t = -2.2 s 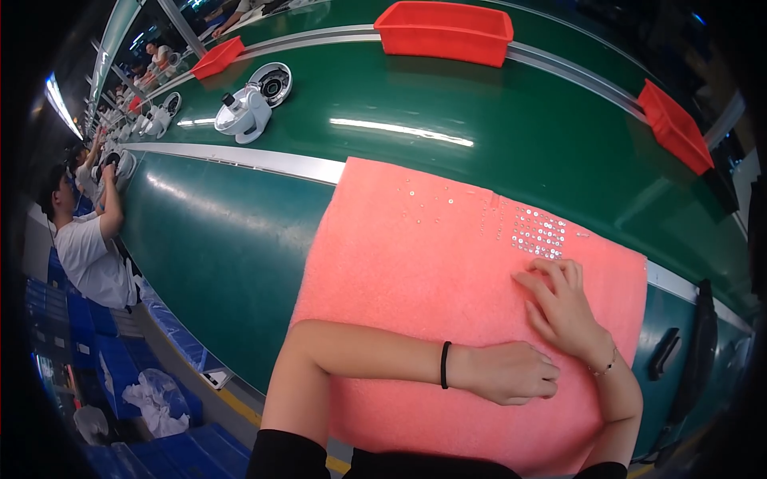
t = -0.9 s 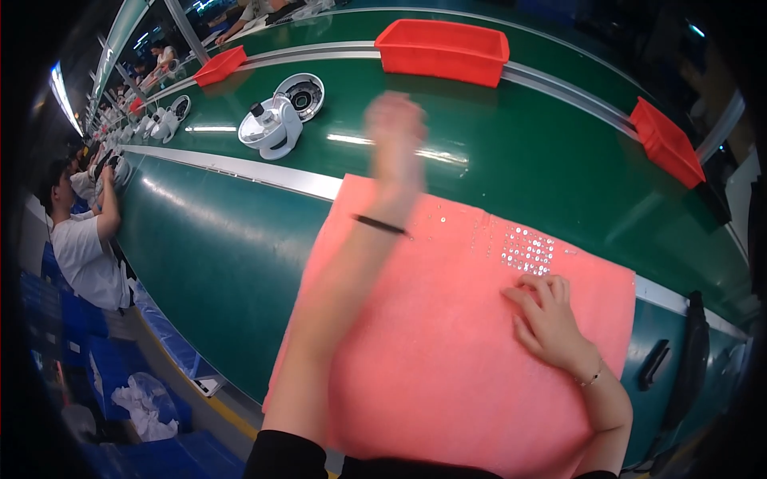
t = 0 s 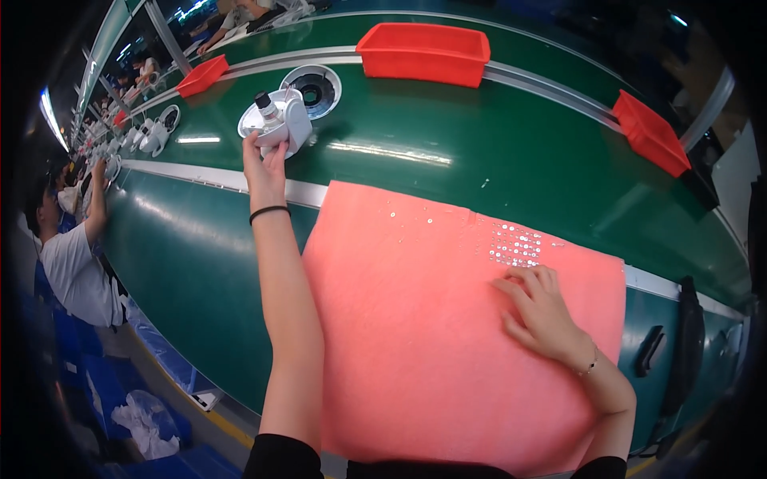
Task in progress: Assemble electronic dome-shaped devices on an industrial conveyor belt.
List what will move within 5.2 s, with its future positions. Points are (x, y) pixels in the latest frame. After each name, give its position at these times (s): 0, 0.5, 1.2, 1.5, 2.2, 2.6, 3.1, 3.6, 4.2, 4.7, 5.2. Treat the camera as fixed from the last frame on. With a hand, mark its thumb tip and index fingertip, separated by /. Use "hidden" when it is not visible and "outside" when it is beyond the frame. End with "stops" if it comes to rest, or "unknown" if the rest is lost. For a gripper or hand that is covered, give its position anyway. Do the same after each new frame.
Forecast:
white dome camera with black face: (285, 114) (449, 111) (507, 206) (467, 374) (449, 411) (449, 408) (442, 402) (442, 403) (435, 405) (430, 402) (456, 386)
left hand: (253, 129)/(260, 130) (328, 83)/(360, 103) (392, 102)/(416, 115) (494, 295)/(490, 304) outside/(394, 448) (412, 454)/(372, 433) (403, 423)/(359, 412) (407, 421)/(363, 405) (402, 420)/(353, 404) (396, 415)/(350, 394) (429, 437)/(420, 326)
right hand: (510, 315)/(498, 286) (539, 218)/(521, 192) (577, 318)/(580, 323) (537, 459)/(534, 425) outside/(504, 431) (493, 443)/(484, 386) (490, 392)/(512, 382) (460, 431)/(462, 389) (449, 453)/(420, 414) (452, 448)/(433, 399) (455, 433)/(489, 324)

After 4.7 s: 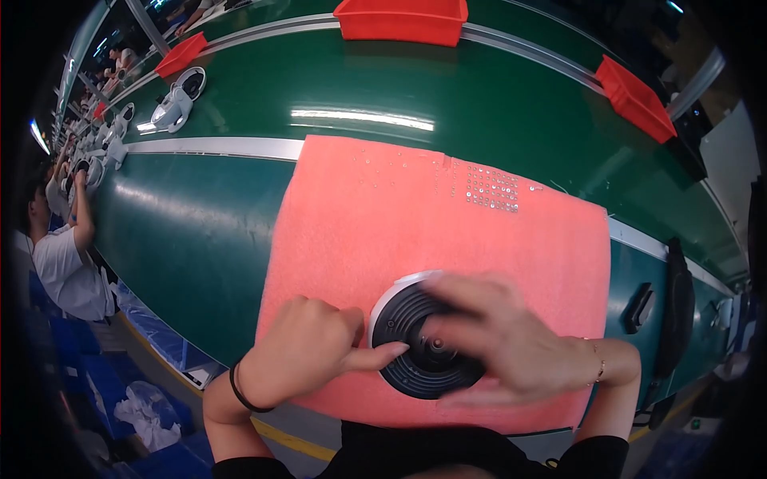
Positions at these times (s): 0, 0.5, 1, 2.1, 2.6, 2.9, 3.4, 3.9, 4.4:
white dome camera with black face: (428, 334) (459, 306) (448, 297) (454, 308) (445, 299) (448, 302) (454, 295) (451, 298) (444, 300)
left hand: (394, 354)/(347, 338) (431, 369)/(414, 248) (423, 276)/(427, 286) (418, 366)/(431, 312) (391, 316)/(395, 315) (426, 325)/(388, 308) (428, 308)/(371, 300) (425, 303)/(368, 292) (424, 299)/(360, 294)
right hand: (454, 382)/(432, 326) (456, 361)/(480, 248) (481, 273)/(478, 256) (533, 357)/(534, 282) (507, 278)/(488, 247) (499, 287)/(487, 263) (495, 253)/(505, 261) (490, 253)/(505, 260) (484, 263)/(501, 257)

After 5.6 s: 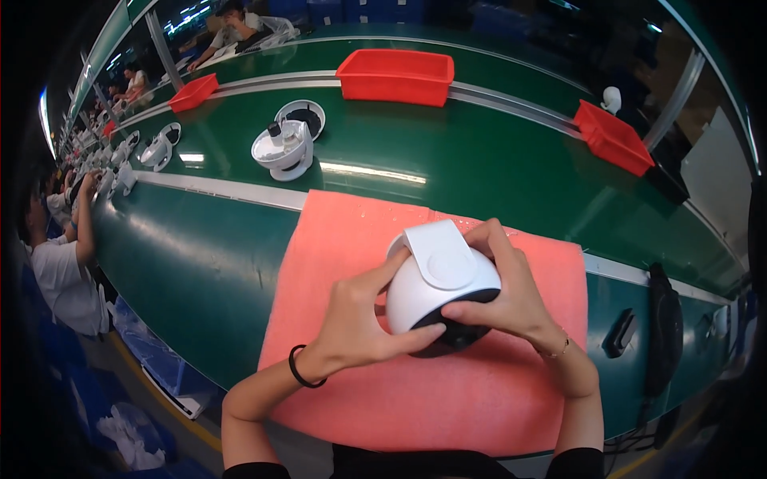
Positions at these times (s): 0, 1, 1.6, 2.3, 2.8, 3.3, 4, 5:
white dome camera with black face: (441, 287) (522, 168) (559, 186) stops
white dome camera with black face: (288, 141) (325, 138) (345, 129) (449, 244) (448, 380) (444, 381) (438, 386) (429, 383)
left hand: (434, 331)/(415, 241) (328, 133)/(324, 148) (319, 138)/(320, 137) (394, 163)/(411, 172) (453, 301)/(442, 307) (407, 423)/(390, 376) (403, 452)/(394, 387) (397, 411)/(347, 394)
right hand: (443, 324)/(462, 236) (515, 163)/(504, 172) (493, 181)/(538, 141) (519, 311)/(518, 291) (494, 396)/(484, 364) (482, 397)/(482, 374) (485, 396)/(488, 384) (465, 366)/(503, 366)

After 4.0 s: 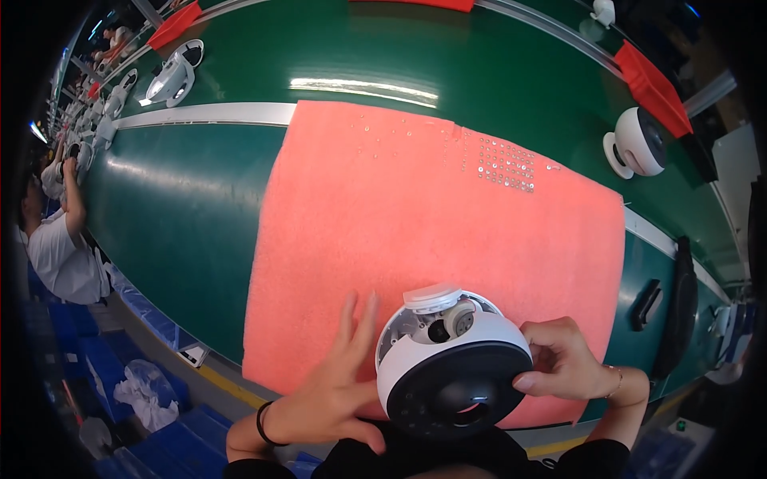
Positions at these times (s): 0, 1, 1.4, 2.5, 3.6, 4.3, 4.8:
white dome camera with black face: (452, 362) (442, 358) (438, 359) (435, 273) (520, 50) (601, 39) (601, 39)
white dome camera with black face: (174, 75) (174, 75) (174, 75) (174, 75) (174, 75) (232, 40) outside
left hand: (405, 440)/(400, 359) (401, 397)/(342, 374) (397, 393)/(344, 373) (399, 332)/(375, 185) (249, 11)/(263, 40) (203, 60)/(216, 59) (207, 2)/outside
right hand: (507, 386)/(511, 367) (489, 349)/(530, 345) (474, 373)/(497, 336) (428, 322)/(481, 177) (534, 53)/(530, 68) (569, 37)/(625, 21) (485, 78)/outside

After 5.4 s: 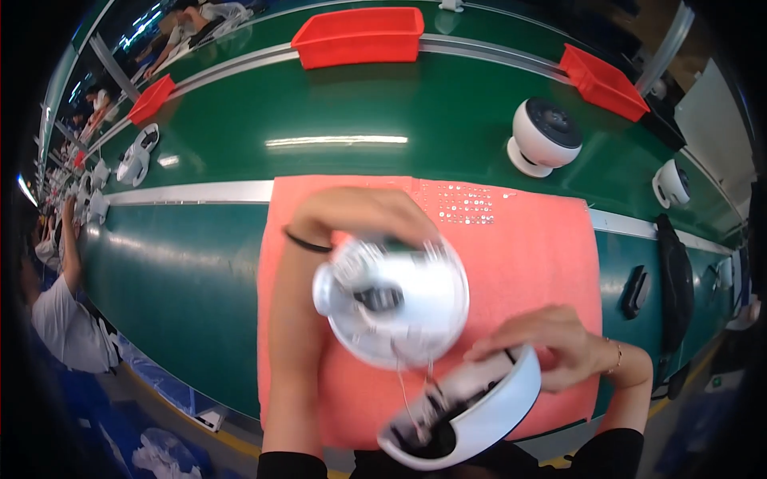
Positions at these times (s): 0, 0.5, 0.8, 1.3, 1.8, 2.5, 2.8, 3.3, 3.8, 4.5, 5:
white dome camera with black face: (410, 335) (440, 372) (435, 381) (420, 376) (394, 380) (371, 382) (365, 380) (356, 378) (285, 307) (251, 98) (399, 101)
left hand: (422, 247)/(423, 254) (388, 304)/(396, 311) (380, 442)/(391, 384) (389, 431)/(360, 394) (368, 411)/(322, 396) (349, 414)/(296, 402) (337, 415)/(294, 395) (336, 419)/(338, 343) (309, 368)/(263, 237) (198, 112)/(263, 82) (204, 113)/(238, 99)
right hand: (504, 389)/(485, 342) (500, 401)/(494, 357) (498, 410)/(494, 363) (467, 414)/(472, 365) (440, 351)/(473, 350) (393, 394)/(401, 350) (393, 443)/(338, 415) (381, 394)/(370, 316) (329, 370)/(325, 209) (274, 165)/(340, 47) (428, 95)/(440, 101)

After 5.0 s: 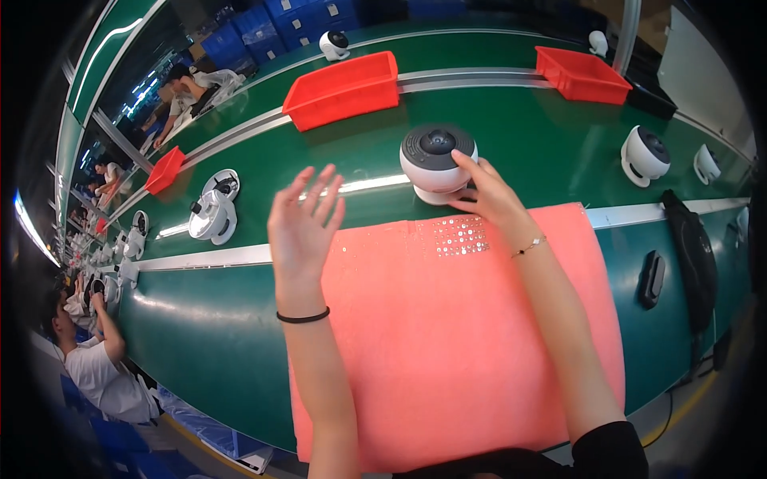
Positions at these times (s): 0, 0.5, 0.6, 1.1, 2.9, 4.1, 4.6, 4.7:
white dome camera with black face: (439, 163) (425, 172) stops
white dome camera with black face: (215, 210) (215, 210) (215, 210) (215, 210) (227, 206) (297, 406) (300, 407) (310, 409)
left hand: (294, 181)/(314, 169) (429, 225)/(402, 181) (433, 232)/(405, 199) (385, 243)/(381, 225) (228, 218)/(234, 217) (370, 369)/(375, 373) (283, 426)/(289, 406) (292, 447)/(294, 416)
right hand: (457, 154)/(463, 154) (371, 237)/(387, 188) (379, 240)/(394, 200) (363, 247)/(379, 221) (323, 300)/(314, 284) (386, 451)/(341, 421) (354, 441)/(331, 377) (366, 450)/(334, 385)

